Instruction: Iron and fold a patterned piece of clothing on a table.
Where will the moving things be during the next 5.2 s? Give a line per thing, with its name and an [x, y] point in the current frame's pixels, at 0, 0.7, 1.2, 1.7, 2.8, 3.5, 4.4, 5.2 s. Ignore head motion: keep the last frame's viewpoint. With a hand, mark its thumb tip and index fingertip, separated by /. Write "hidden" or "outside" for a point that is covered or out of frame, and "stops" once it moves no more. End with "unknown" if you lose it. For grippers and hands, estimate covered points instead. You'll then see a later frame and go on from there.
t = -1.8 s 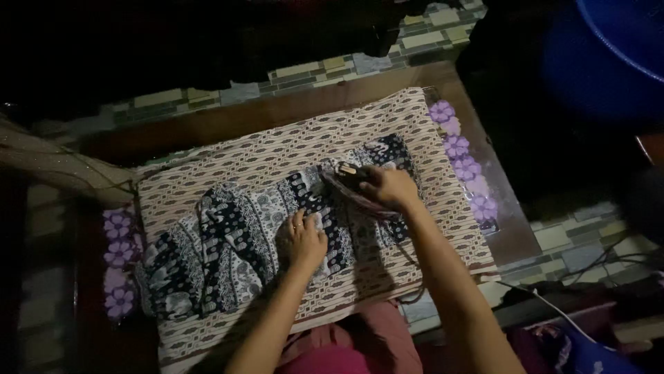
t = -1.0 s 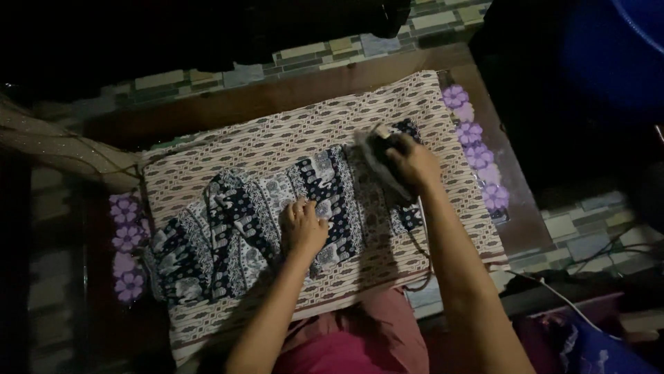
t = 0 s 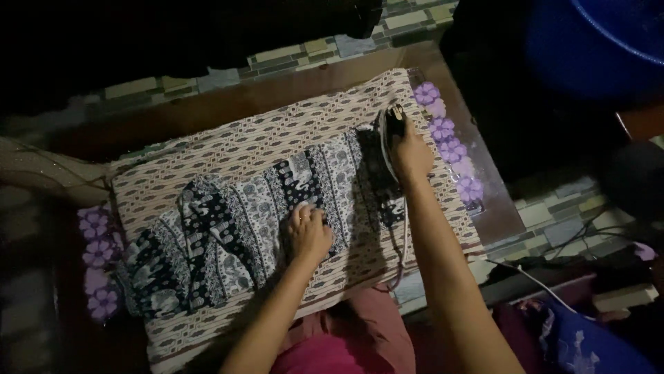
black corded clothes iron: [394, 140] [414, 199] [391, 212] [338, 202] [352, 190] [383, 134] [386, 139] [379, 147]
left hand: [324, 228]/[321, 215] [337, 239]/[334, 222] [336, 241]/[334, 229] [301, 235]/[295, 222] [321, 237]/[317, 222] [347, 231]/[349, 218] [355, 228]/[357, 214] [356, 229]/[358, 214]
right hand: [396, 137]/[408, 116] [416, 194]/[429, 173] [391, 217]/[395, 196] [344, 205]/[346, 182] [357, 184]/[372, 178] [394, 132]/[403, 116] [388, 132]/[402, 125] [380, 141]/[389, 134]

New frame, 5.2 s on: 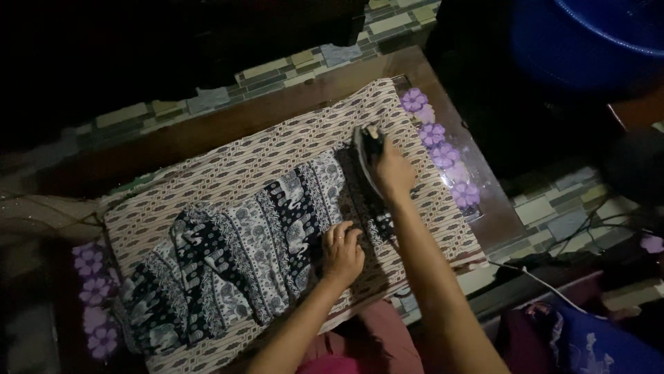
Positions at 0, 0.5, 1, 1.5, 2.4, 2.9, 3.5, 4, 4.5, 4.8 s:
black corded clothes iron: [372, 161] [389, 168] [392, 217] [406, 218] [496, 207] [482, 183] [487, 208] [501, 215] stops
left hand: [356, 246]/[357, 231] [352, 247]/[352, 233] [348, 263]/[349, 248] [361, 267]/[364, 250] [443, 274]/[453, 257] [439, 271]/[448, 252] [440, 272]/[447, 254] [381, 240]/[386, 224] [270, 253]/[262, 232] [225, 242]/[215, 227]
right hand: [374, 155]/[382, 146] [391, 164]/[403, 150] [397, 207]/[410, 188] [410, 210]/[419, 198] [488, 219]/[510, 208] [485, 203]/[500, 181] [488, 216]/[494, 210] [396, 230]/[402, 218] [314, 223]/[311, 210] [305, 186]/[302, 170]

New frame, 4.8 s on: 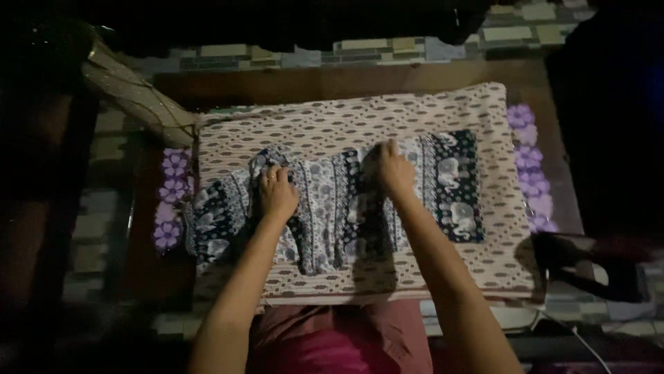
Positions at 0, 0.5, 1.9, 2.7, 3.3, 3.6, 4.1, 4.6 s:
black corded clothes iron: [589, 265] [589, 265] [589, 265] [589, 265] [589, 265] [589, 265] [589, 265] [587, 239]
black and white elephant-print pants: [332, 205] [323, 200] [328, 153] [335, 155] [332, 167] [322, 166] stops
left hand: [293, 185]/[288, 168] [287, 182]/[278, 164] [285, 200]/[282, 193] [319, 216]/[327, 203] [330, 220]/[333, 213] [381, 246]/[393, 227] [464, 270]/[481, 259] [454, 260]/[468, 247]
right hand: [382, 158]/[384, 142] [400, 142]/[402, 138] [482, 195]/[485, 190] [497, 212]/[514, 208] [507, 215]/[517, 215] [481, 238]/[504, 227] [554, 269]/[585, 285] [585, 254]/[595, 255]

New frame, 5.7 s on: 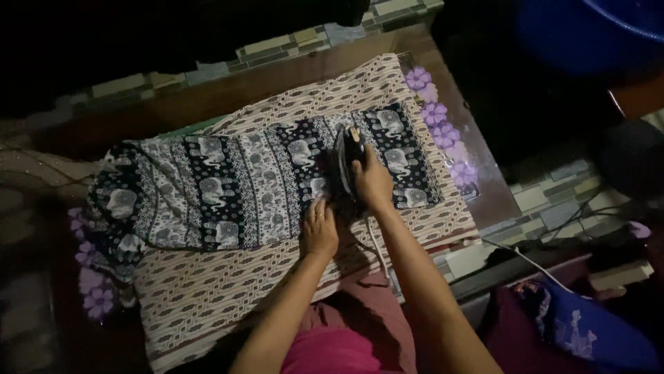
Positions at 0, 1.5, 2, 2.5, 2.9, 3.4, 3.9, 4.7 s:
black corded clothes iron: [353, 166] [368, 125] [382, 134] [395, 136] [401, 129] [398, 141] [394, 160] [362, 172]
left hand: [330, 218]/[329, 205] [335, 214]/[338, 196] [357, 208]/[349, 185] [358, 204]/[352, 180] [361, 205]/[355, 181] [360, 209]/[354, 184] [352, 218]/[354, 185] [343, 215]/[337, 186]
right hand: [355, 163]/[367, 146] [370, 122]/[385, 101] [385, 140]/[398, 119] [400, 138]/[415, 116] [405, 129]/[419, 112] [400, 140]/[416, 118] [393, 165]/[406, 147] [366, 175]/[369, 154]

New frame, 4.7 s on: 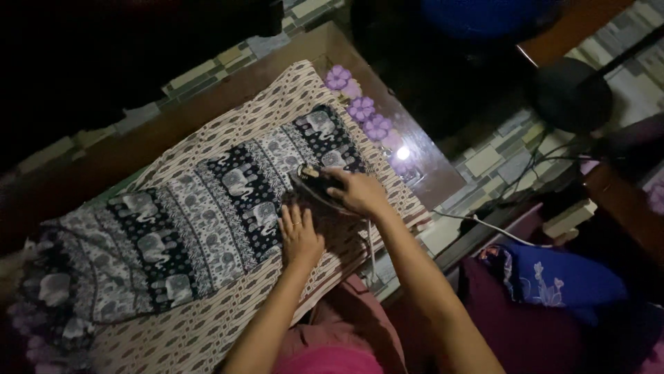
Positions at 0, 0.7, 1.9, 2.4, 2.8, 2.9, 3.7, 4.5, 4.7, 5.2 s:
black corded clothes iron: [322, 188] [302, 180] [291, 229] [272, 231] [255, 236] [249, 228] [217, 184] [286, 168] [241, 185] [190, 200]
left hand: [319, 231]/[306, 204] [288, 234]/[268, 217] [230, 276]/[212, 277] [222, 267]/[217, 270] [215, 273]/[214, 276] [215, 273]/[216, 276] [216, 278]/[217, 281] [215, 277]/[216, 280] [214, 277]/[215, 280] [215, 277]/[210, 279]
right hand: [329, 188]/[327, 167] [306, 174]/[315, 157] [304, 219]/[303, 206] [279, 224]/[284, 212] [264, 224]/[269, 211] [258, 216]/[264, 206] [221, 171]/[229, 165] [289, 156]/[297, 148] [246, 173]/[254, 165] [186, 190]/[200, 182]

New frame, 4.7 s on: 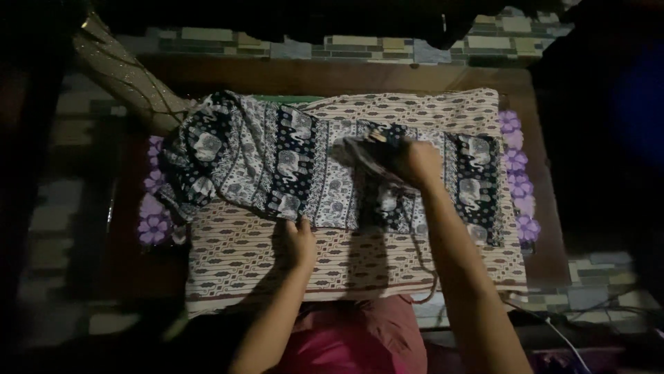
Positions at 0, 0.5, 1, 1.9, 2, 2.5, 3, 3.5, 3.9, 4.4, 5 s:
black corded clothes iron: [382, 158] [339, 144] [319, 131] [323, 208] [309, 217] [404, 217] [526, 236] [586, 258] [575, 259] [573, 248] [558, 240]
left hand: [305, 216]/[300, 218] [303, 216]/[293, 214] [306, 221]/[295, 213] [270, 219]/[268, 217] [259, 221]/[255, 217] [329, 216]/[323, 208] [435, 243]/[437, 232] [513, 287]/[518, 273] [524, 292]/[535, 274] [541, 290]/[550, 275] [525, 272]/[531, 261]
right hand: [395, 151]/[404, 148] [344, 134]/[355, 134] [333, 121]/[338, 119] [330, 205]/[343, 192] [321, 214]/[329, 204] [422, 211]/[427, 208] [539, 243]/[555, 237] [576, 268]/[603, 268] [569, 267]/[594, 269] [572, 260]/[593, 255] [559, 251]/[567, 251]

